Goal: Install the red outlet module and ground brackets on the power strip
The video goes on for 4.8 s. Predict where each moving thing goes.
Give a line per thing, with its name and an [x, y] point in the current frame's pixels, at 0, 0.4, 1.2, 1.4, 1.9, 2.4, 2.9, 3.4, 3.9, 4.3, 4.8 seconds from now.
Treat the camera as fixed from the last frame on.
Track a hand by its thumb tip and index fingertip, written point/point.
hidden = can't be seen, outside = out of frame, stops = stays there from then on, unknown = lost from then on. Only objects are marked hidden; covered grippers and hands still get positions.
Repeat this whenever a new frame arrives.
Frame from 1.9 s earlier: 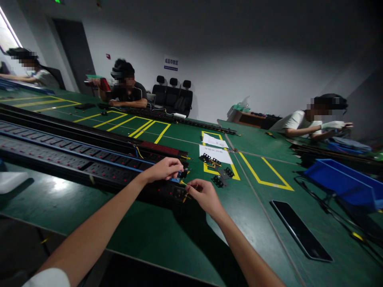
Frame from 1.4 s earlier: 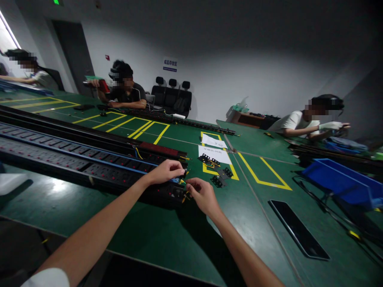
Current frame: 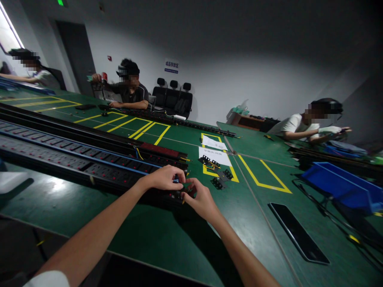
left hand: [182, 187]/[184, 185] [181, 186]/[183, 185] [184, 181]/[184, 181] [186, 174]/[183, 179] [186, 177]/[183, 181] [182, 186]/[184, 185] [183, 185]/[184, 185] [182, 185]/[184, 184] stops
right hand: [183, 194]/[184, 184] [184, 196]/[184, 189] [186, 197]/[183, 189] [186, 198]/[182, 186] [186, 198]/[182, 185] [186, 197]/[182, 189] [186, 197]/[183, 189] [187, 197]/[187, 190] stops

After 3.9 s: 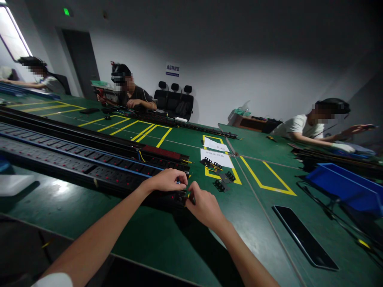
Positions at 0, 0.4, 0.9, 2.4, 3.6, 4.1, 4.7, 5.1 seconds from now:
right hand: [190, 199]/[189, 193] [190, 200]/[189, 195] [190, 201]/[189, 195] [188, 200]/[190, 194] [196, 186]/[194, 186] stops

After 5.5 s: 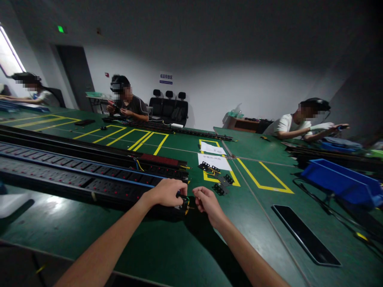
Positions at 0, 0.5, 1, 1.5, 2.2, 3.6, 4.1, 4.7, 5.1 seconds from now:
black end cap with metal bracket: [218, 190] [218, 190] [218, 190] [213, 188] [205, 192] [195, 203] [195, 206] [194, 207] [192, 207]
left hand: [179, 200]/[184, 198] [178, 198]/[183, 197] [179, 197]/[182, 196] [179, 198]/[182, 196] [179, 200]/[182, 197] [187, 208]/[183, 196] stops
right hand: [194, 193]/[193, 192] [195, 193]/[193, 192] [196, 191]/[193, 191] [211, 189]/[213, 181] [207, 190]/[204, 187] [201, 209]/[198, 203] [199, 212]/[194, 210] [196, 215]/[194, 210] [194, 215]/[192, 209]

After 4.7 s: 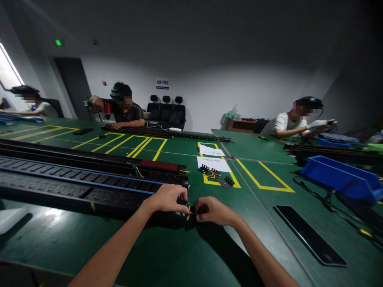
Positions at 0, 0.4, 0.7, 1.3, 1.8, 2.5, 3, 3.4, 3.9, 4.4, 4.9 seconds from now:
left hand: [189, 214]/[185, 202] [189, 214]/[184, 202] [189, 214]/[184, 202] [187, 213]/[184, 202] [185, 211]/[184, 203] [187, 215]/[184, 203] [186, 215]/[184, 203] [186, 214]/[184, 203] [193, 214]/[184, 203] [192, 212]/[184, 203] [184, 206]/[185, 202]
right hand: [198, 220]/[196, 215] [196, 221]/[194, 215] [194, 222]/[193, 217] [193, 223]/[193, 217] [190, 229]/[190, 208] [188, 231]/[192, 212] [189, 228]/[192, 212] [189, 229]/[192, 211] [189, 230]/[192, 212] [188, 230]/[192, 210] [188, 234]/[190, 207]

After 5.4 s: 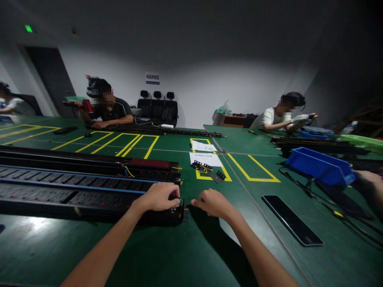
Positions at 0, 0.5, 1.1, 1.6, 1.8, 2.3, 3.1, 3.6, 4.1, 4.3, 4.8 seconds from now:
left hand: [178, 201]/[176, 200] [178, 201]/[176, 199] [178, 201]/[177, 200] [172, 177]/[170, 182] [168, 173]/[165, 183] [175, 184]/[169, 191] [176, 188]/[170, 194] stops
right hand: [193, 202]/[204, 212] [192, 203]/[201, 210] [193, 203]/[201, 209] [193, 203]/[202, 210] [192, 203]/[202, 210] [193, 202]/[203, 211] [205, 192]/[203, 194] [206, 190]/[203, 190] [200, 190]/[210, 189] stops

